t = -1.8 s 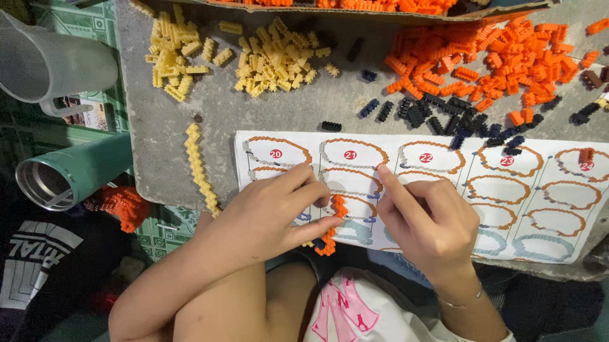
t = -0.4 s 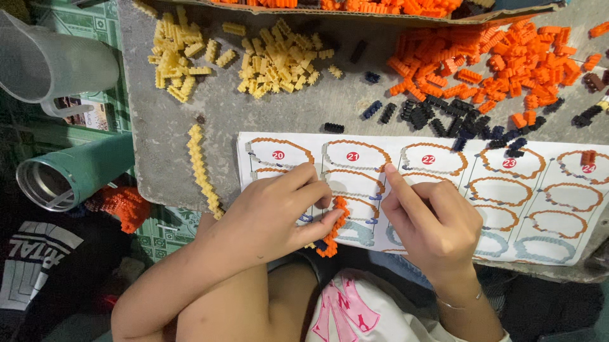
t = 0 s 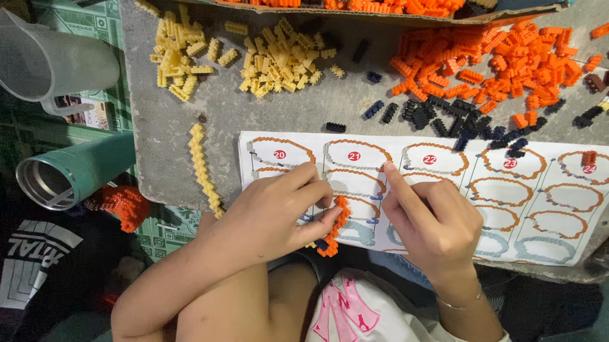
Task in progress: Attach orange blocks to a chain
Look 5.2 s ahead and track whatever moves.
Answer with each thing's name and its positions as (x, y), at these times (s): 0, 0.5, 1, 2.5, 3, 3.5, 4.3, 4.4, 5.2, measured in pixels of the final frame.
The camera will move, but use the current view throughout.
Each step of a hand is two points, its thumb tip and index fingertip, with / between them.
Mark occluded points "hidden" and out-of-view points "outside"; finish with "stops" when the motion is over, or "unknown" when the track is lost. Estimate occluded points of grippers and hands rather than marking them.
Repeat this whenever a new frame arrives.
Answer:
yellow and orange block chain: (332, 237) (333, 236) (332, 235) (331, 237) (331, 236) (331, 237) (327, 249) (326, 254) (328, 250)
left hand: (333, 213)/(322, 205) (341, 211)/(325, 205) (338, 208)/(327, 202) (338, 209)/(325, 204) (340, 209)/(326, 203) (338, 209)/(325, 204) (328, 224)/(322, 208) (317, 227)/(310, 214) (310, 224)/(307, 221)
right hand: (402, 179)/(389, 167) (401, 179)/(389, 168) (402, 177)/(389, 165) (399, 175)/(384, 164) (397, 177)/(385, 163) (397, 174)/(386, 163) (328, 97)/(324, 90) (406, 84)/(379, 64) (405, 135)/(410, 122)

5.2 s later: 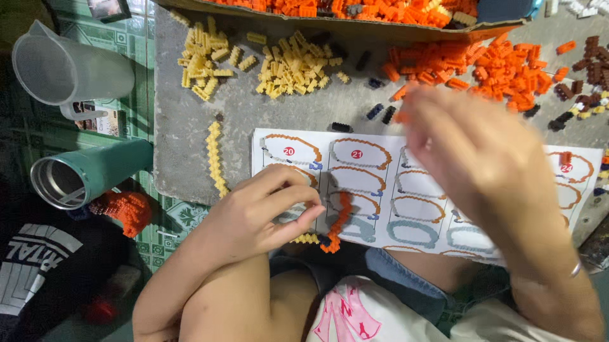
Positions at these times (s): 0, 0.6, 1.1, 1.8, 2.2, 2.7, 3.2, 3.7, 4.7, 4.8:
yellow and orange block chain: (335, 231) (338, 229) (337, 228) (327, 234) (326, 234) (326, 236) (326, 238) (324, 237) (328, 233) (328, 233)
small orange block: (402, 118) (402, 194) (367, 193) (354, 200) (339, 201) (338, 202) hidden hidden hidden hidden
small orange block: hidden (386, 182) (386, 182) hidden hidden hidden hidden (376, 185) (393, 209) (391, 211)
left hand: (318, 208)/(316, 205) (333, 201)/(333, 195) (340, 203)/(340, 204) (328, 210)/(330, 204) (332, 214)/(321, 206) (335, 216)/(322, 204) (335, 213)/(317, 206) (340, 223)/(317, 208) (335, 205)/(319, 205) (335, 205)/(319, 205)
right hand: (403, 128)/(407, 115) (389, 199)/(407, 185) (371, 209)/(377, 190) (367, 213)/(353, 191) (352, 214)/(341, 199) (349, 216)/(341, 200) (350, 212)/(355, 214) (395, 205)/(369, 174) (399, 219)/(391, 203) (394, 221)/(393, 203)

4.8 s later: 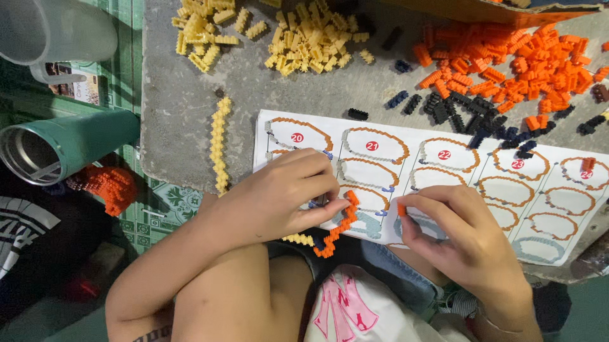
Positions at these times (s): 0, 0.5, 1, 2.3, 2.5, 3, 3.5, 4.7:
small orange block: (402, 210) (385, 198) (353, 191) hidden hidden hidden hidden hidden
left hand: (346, 202)/(328, 201) (345, 198)/(327, 199) (345, 197)/(324, 197) (349, 196)/(329, 199) (346, 199)/(359, 183) (346, 198)/(357, 182) (342, 198)/(353, 180) (341, 198)/(349, 182)
right hand: (403, 220)/(405, 202) (389, 209)/(383, 188) (362, 197)/(353, 184) (395, 218)/(385, 203) (420, 211)/(415, 208) (555, 153)/(552, 126) (538, 122)/(543, 112) (557, 120)/(570, 114)

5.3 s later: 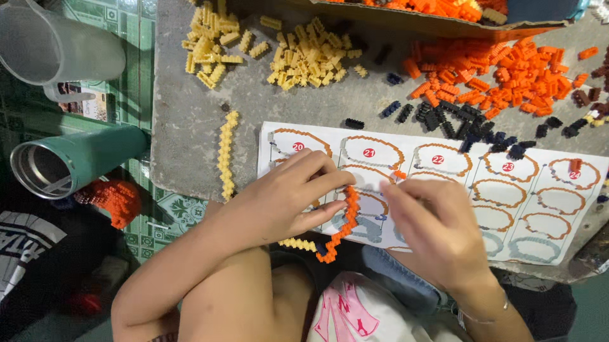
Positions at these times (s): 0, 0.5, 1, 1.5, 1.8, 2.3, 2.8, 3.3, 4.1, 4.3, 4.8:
small orange block: hidden (381, 204) (380, 203) (378, 202) (382, 212) (381, 212) (380, 212) (349, 182) stops
left hand: (342, 204)/(350, 186) (341, 205)/(350, 182) (340, 205)/(349, 185) (339, 207)/(347, 185) (339, 206)/(347, 186) (339, 207)/(347, 186) (340, 205)/(346, 186) (339, 194)/(338, 189) stops
right hand: (387, 198)/(382, 184) (382, 234)/(380, 187) (393, 246)/(384, 197) (387, 217)/(385, 200) (388, 219)/(384, 203) (385, 230)/(377, 207) (387, 227)/(385, 206) (364, 200)/(354, 180) stops

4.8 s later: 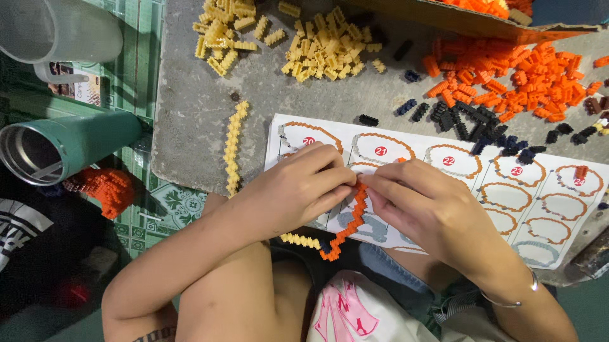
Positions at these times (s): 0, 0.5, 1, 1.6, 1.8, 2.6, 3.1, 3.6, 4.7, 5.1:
yellow and orange block chain: (348, 230) (348, 231) (348, 232) (350, 230) (350, 228) (358, 228) (375, 219) (392, 216) (404, 208) (405, 208)
small orange block: (401, 161) (401, 161) (401, 161) (402, 162) hidden hidden hidden (353, 176) (373, 177) (374, 177)
left hand: (351, 188)/(349, 185) (350, 189)/(349, 186) (338, 187)/(346, 187) (352, 190)/(348, 187) (351, 192)/(346, 188) (345, 196)/(363, 182) (345, 183)/(356, 168) (353, 181)/(356, 171) (371, 175)/(370, 173) (369, 175)/(370, 172)
right hand: (370, 200)/(363, 182) (370, 196)/(365, 182) (381, 200)/(369, 189) (403, 174)/(402, 153) (418, 182)/(408, 168) (353, 212)/(382, 197) (364, 198)/(379, 197) (373, 202)/(389, 196) (378, 204)/(396, 193) (377, 203)/(397, 192)

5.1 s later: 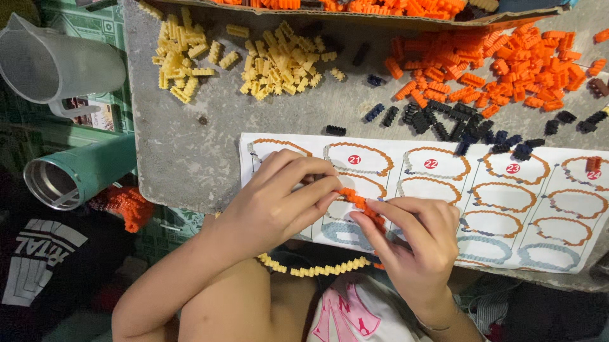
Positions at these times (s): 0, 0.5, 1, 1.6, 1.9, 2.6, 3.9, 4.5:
yellow and orange block chain: (378, 220) (377, 221) (377, 222) (377, 221) (377, 221) (378, 222) (409, 223) (395, 226)
small orange block: hidden hidden hidden hidden hidden hidden (492, 110) (508, 121)
left hand: (332, 190)/(334, 187) (333, 190)/(331, 189) (329, 190)/(335, 189) (322, 193)/(333, 189) (323, 188)/(331, 190) (330, 209)/(335, 196) (317, 277)/(317, 273) (310, 262)/(310, 262)
right hand: (357, 214)/(374, 202) (356, 213)/(373, 203) (357, 214)/(373, 203) (358, 213)/(374, 203) (358, 212)/(373, 203) (360, 212)/(375, 204) (486, 118)/(503, 116) (513, 119)/(530, 117)

